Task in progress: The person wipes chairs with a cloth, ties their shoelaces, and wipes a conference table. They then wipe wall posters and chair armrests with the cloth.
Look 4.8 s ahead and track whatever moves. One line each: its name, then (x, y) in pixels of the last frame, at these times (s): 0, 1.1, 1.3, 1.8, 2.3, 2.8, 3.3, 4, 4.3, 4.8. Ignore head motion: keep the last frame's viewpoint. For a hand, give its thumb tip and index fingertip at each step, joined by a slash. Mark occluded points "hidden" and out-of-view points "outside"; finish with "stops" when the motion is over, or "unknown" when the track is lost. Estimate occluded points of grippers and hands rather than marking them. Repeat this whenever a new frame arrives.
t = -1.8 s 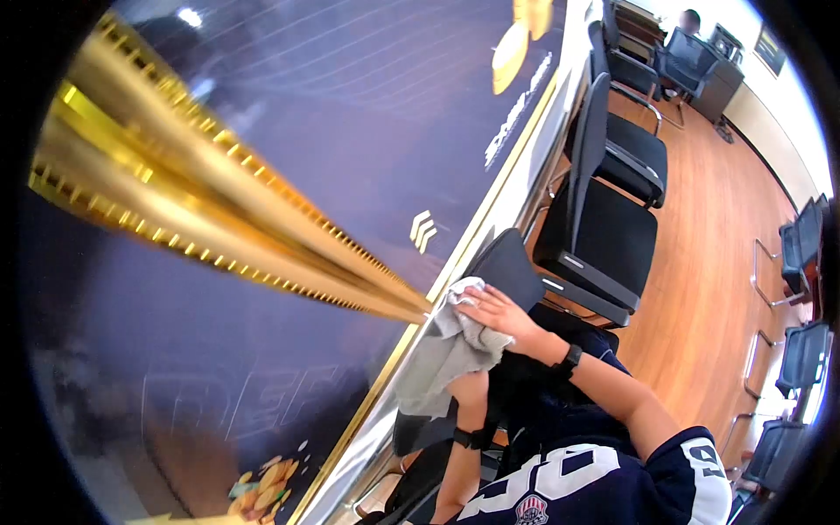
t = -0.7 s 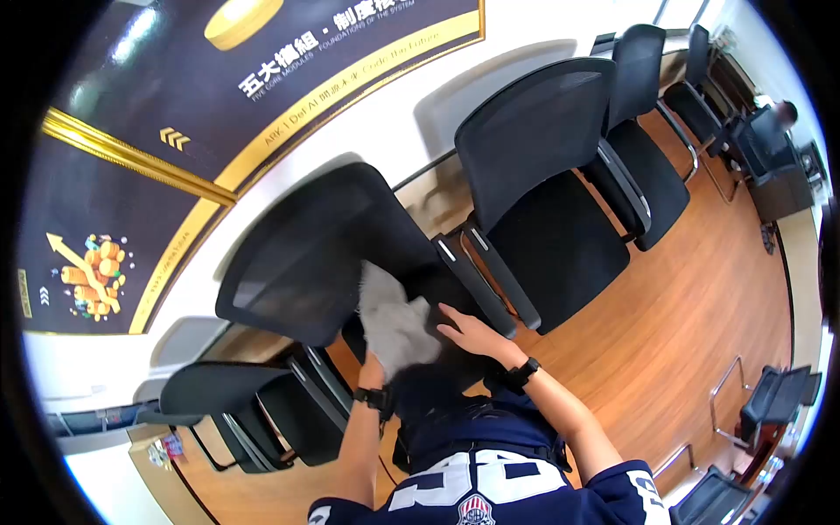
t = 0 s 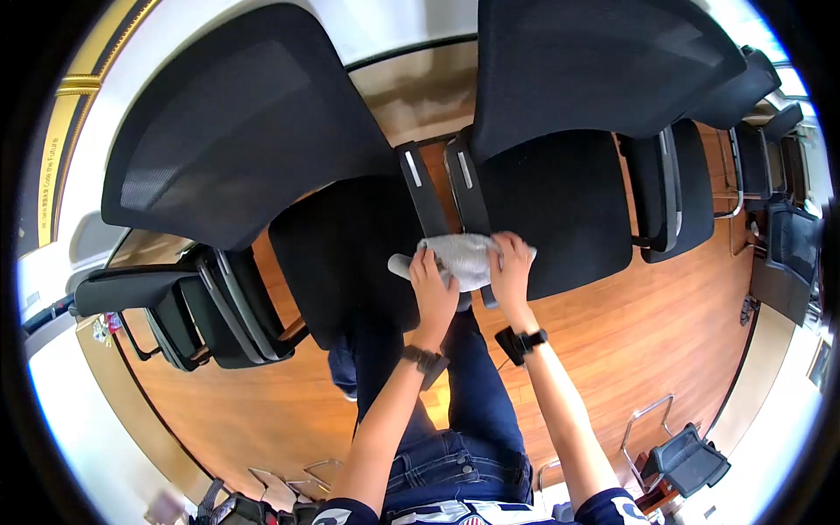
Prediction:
grey cloth: (461, 260) (452, 269) (453, 267) (447, 268) (444, 259) (457, 258) (451, 263) (446, 264) (448, 238) (462, 261)
left hand: (448, 277)/(428, 249) (258, 234)/(270, 189) (199, 192)/(196, 166) (201, 218)/(188, 194) (438, 280)/(415, 248) (456, 238)/(443, 216) (405, 192)/(347, 119) (363, 207)/(328, 168) (454, 266)/(424, 251) (457, 278)/(434, 260)
right hand: (493, 252)/(497, 238) (478, 263)/(501, 241) (456, 255)/(492, 232) (460, 246)/(496, 230) (458, 246)/(492, 225) (470, 249)/(483, 217) (469, 251)/(478, 218) (470, 249)/(477, 219) (462, 216)/(489, 187) (481, 248)/(497, 234)

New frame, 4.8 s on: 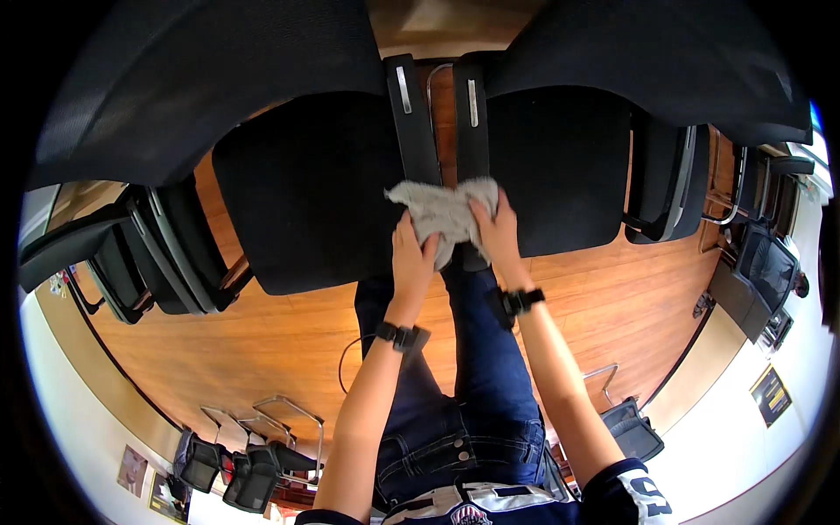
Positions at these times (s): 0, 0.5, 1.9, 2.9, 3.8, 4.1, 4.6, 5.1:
grey cloth: (444, 214) (442, 202) (413, 285) (242, 463) (187, 470) (158, 451) (110, 420) (87, 389)
left hand: (434, 235)/(408, 209) (430, 215)/(407, 196) (397, 318)/(387, 307) (244, 467)/(222, 443) (194, 467)/(190, 459) (162, 449)/(156, 439) (110, 424)/(110, 421) (86, 394)/(86, 391)
right hand: (471, 202)/(490, 186) (469, 191)/(496, 155) (419, 274)/(416, 249) (248, 476)/(238, 460) (187, 484)/(178, 482) (150, 454)/(144, 450) (94, 422)/(89, 420) (63, 380)/(60, 374)

